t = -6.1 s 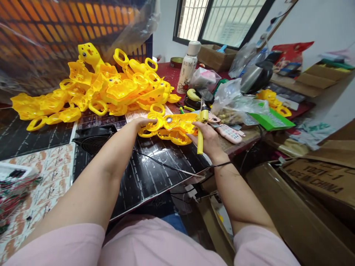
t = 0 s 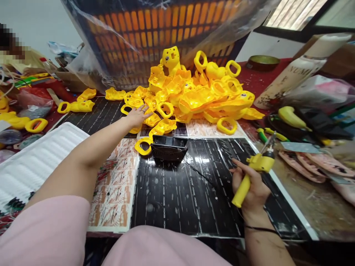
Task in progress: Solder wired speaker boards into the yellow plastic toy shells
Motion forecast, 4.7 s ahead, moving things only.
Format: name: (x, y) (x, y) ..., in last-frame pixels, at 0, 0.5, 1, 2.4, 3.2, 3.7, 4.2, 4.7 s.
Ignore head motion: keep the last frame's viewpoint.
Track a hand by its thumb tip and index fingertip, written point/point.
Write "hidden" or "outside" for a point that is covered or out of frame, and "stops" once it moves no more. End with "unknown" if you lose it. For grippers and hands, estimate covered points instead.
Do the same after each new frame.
yellow soldering gun: (254, 170) (258, 175) (240, 199) (227, 208) (235, 228) (228, 234) (220, 234) (225, 215)
yellow toy shell half: (145, 117) (121, 80) (165, 201) (168, 196) stops
wired speaker board: hidden hidden hidden (128, 185) (177, 215) (170, 234) (180, 228) (164, 235)
left hand: (140, 124)/(151, 114) (116, 94)/(106, 81) (168, 213)/(176, 211) (124, 183)/(122, 179) (176, 214)/(171, 204) (178, 229)/(177, 212) (184, 233)/(181, 216) (172, 206)/(164, 209)
right hand: (235, 168)/(235, 164) (240, 173)/(239, 168) (210, 203)/(222, 195) (199, 207)/(207, 203) (203, 227)/(215, 216) (196, 226)/(207, 234) (189, 228)/(195, 238) (191, 217)/(202, 215)

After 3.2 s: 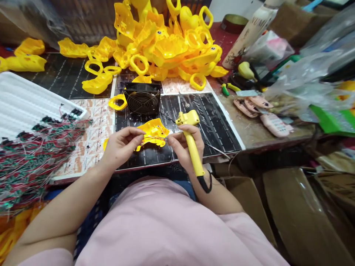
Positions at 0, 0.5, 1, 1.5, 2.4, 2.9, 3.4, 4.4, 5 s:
yellow soldering gun: (190, 133) (184, 135) (178, 135) (184, 127) (188, 131) (189, 150) (182, 151) (186, 152) (191, 148)
wired speaker board: (149, 138) (143, 151) (150, 143) (135, 142) (149, 133) stops
left hand: (147, 137)/(144, 136) (149, 146)/(150, 141) (151, 140)/(153, 141) (138, 116)/(134, 126) (148, 132)/(148, 134) stops
right hand: (168, 140)/(177, 131) (164, 142)/(169, 136) (158, 144)/(160, 141) (161, 140)/(167, 132) (173, 139)/(174, 131) (177, 151)/(179, 139) (170, 153)/(178, 153) (173, 152)/(181, 152) (181, 149)/(183, 137)

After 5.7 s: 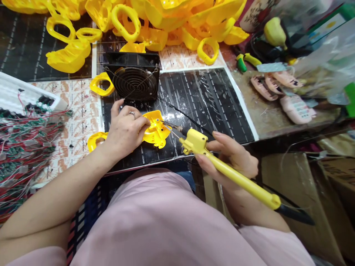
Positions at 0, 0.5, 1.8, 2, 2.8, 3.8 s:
yellow soldering gun: (212, 155) (201, 157) (212, 156) (221, 152) (173, 130) (257, 118)
yellow toy shell half: (144, 131) (146, 131) (146, 131) (145, 131) (132, 136) (210, 99)
yellow toy shell half: (126, 52) (126, 52) (126, 52) (126, 52) (126, 52) outside
wired speaker board: (149, 124) (153, 125) (153, 124) (153, 123) (130, 135) (206, 97)
left hand: (147, 123)/(148, 126) (149, 123)/(150, 127) (149, 124)/(150, 128) (149, 124)/(150, 127) (121, 106)/(122, 101) (11, 84)/outside
right hand: (195, 155)/(217, 133) (184, 154)/(193, 153) (192, 153)/(202, 157) (202, 159)/(228, 129) (150, 148)/(159, 129) (219, 118)/(256, 101)

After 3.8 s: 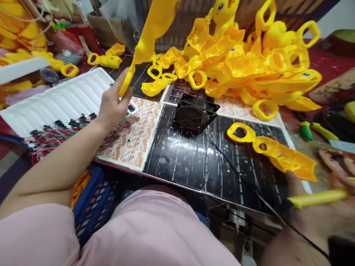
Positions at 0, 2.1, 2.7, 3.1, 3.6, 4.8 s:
yellow soldering gun: (327, 197) (228, 165) (203, 136) (205, 132) (203, 133) (221, 139)
yellow toy shell half: (147, 38) (181, 155) (169, 151) stops
wired speaker board: hidden (111, 85) (170, 142) (169, 140) (168, 136) (188, 132)
left hand: (136, 96)/(138, 77) (118, 42)/(120, 56) (182, 137)/(176, 137) (173, 137)/(172, 132) (170, 131)/(170, 127) unknown
right hand: (269, 173)/(330, 176) (195, 171)/(212, 159) (176, 144)/(184, 135) (180, 139)/(189, 130) (177, 139)/(189, 127) (194, 138)/(209, 131)

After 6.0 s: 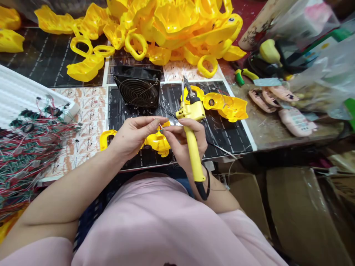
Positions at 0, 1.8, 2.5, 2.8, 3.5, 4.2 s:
yellow soldering gun: (192, 126) hidden (195, 164) (196, 164) (211, 163) (207, 163)
wired speaker board: (160, 128) (153, 133) (156, 135) (156, 135) (155, 134) (161, 131)
left hand: (168, 123)/(166, 122) (150, 131)/(151, 134) (152, 132)/(153, 134) (152, 132)/(152, 134) (153, 133)/(153, 134) (158, 130)/(158, 134)

